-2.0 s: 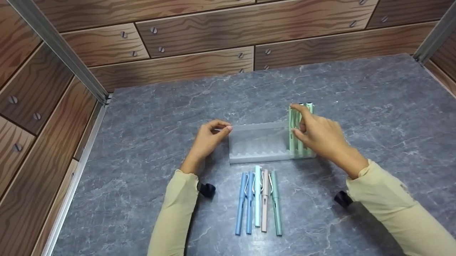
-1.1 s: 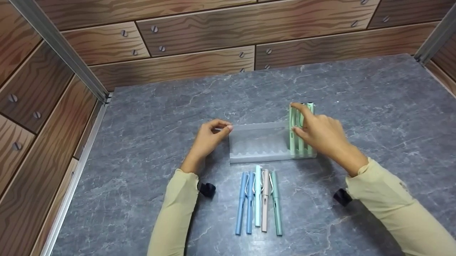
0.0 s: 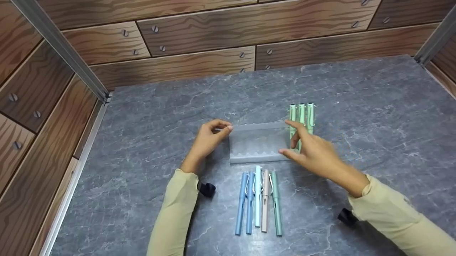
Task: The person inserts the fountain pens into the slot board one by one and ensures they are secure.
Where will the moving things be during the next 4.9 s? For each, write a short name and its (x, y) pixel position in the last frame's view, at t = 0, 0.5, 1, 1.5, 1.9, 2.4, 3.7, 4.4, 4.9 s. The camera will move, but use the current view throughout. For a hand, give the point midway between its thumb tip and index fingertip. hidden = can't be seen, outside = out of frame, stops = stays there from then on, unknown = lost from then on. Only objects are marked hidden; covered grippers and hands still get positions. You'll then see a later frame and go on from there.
dark green fountain pen: (276, 203) (276, 203) (276, 203) (276, 203) (277, 203) (277, 203) (283, 198) (287, 187) (291, 172)
right hand: (287, 140) (282, 162) (279, 179) (277, 183) (276, 184) (275, 185) (282, 180) (286, 169) (292, 156)

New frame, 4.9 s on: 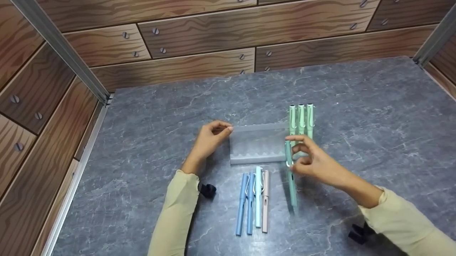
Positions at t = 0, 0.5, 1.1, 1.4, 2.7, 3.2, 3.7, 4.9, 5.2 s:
dark green fountain pen: (291, 173) (290, 153) (289, 140) (290, 136) (287, 132) (285, 134) stops
right hand: (292, 156) (295, 140) (294, 129) (294, 126) (291, 127) (290, 128) (288, 126) (287, 122) (288, 121)

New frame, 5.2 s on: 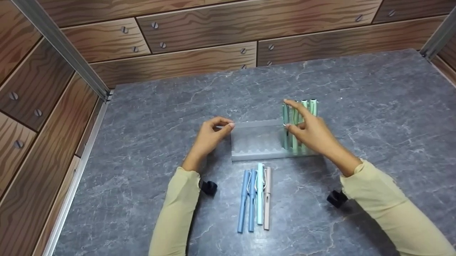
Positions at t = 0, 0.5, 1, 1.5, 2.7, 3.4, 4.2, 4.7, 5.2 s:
right hand: (290, 117) (291, 115) (287, 130) (278, 154) (271, 178) (269, 177) (271, 181) (275, 181) (277, 180)

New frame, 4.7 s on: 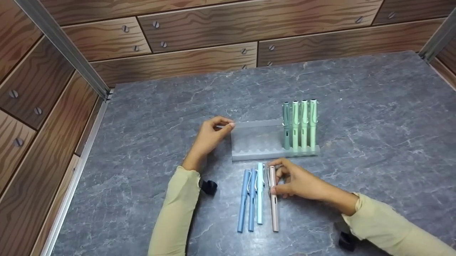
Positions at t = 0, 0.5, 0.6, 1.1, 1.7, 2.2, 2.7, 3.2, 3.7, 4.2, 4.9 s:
pinkish gray fountain pen: (274, 198) (274, 198) (275, 198) (276, 196) (281, 177) (283, 165) (281, 151) (283, 137) (284, 130) stops
right hand: (275, 181) (276, 179) (276, 179) (277, 178) (285, 163) (287, 149) (289, 134) (289, 123) (290, 118) (290, 115) (287, 118)

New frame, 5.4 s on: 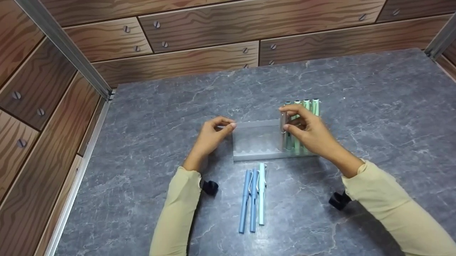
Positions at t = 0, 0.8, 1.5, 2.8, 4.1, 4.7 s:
right hand: (287, 123) (283, 123) (283, 120) (283, 115) (275, 157) (272, 175)

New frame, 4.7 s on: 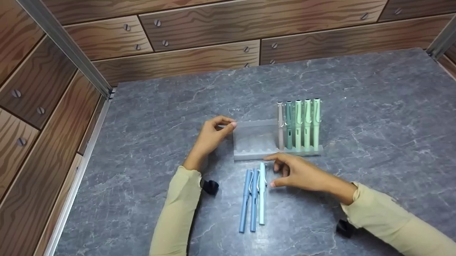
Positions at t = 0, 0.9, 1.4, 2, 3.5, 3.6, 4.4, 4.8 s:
pale blue fountain pen: (262, 194) (262, 194) (261, 194) (264, 191) (277, 176) (277, 175) (278, 156) (277, 150)
right hand: (273, 174) (270, 177) (270, 177) (273, 174) (285, 159) (285, 159) (286, 141) (285, 138)

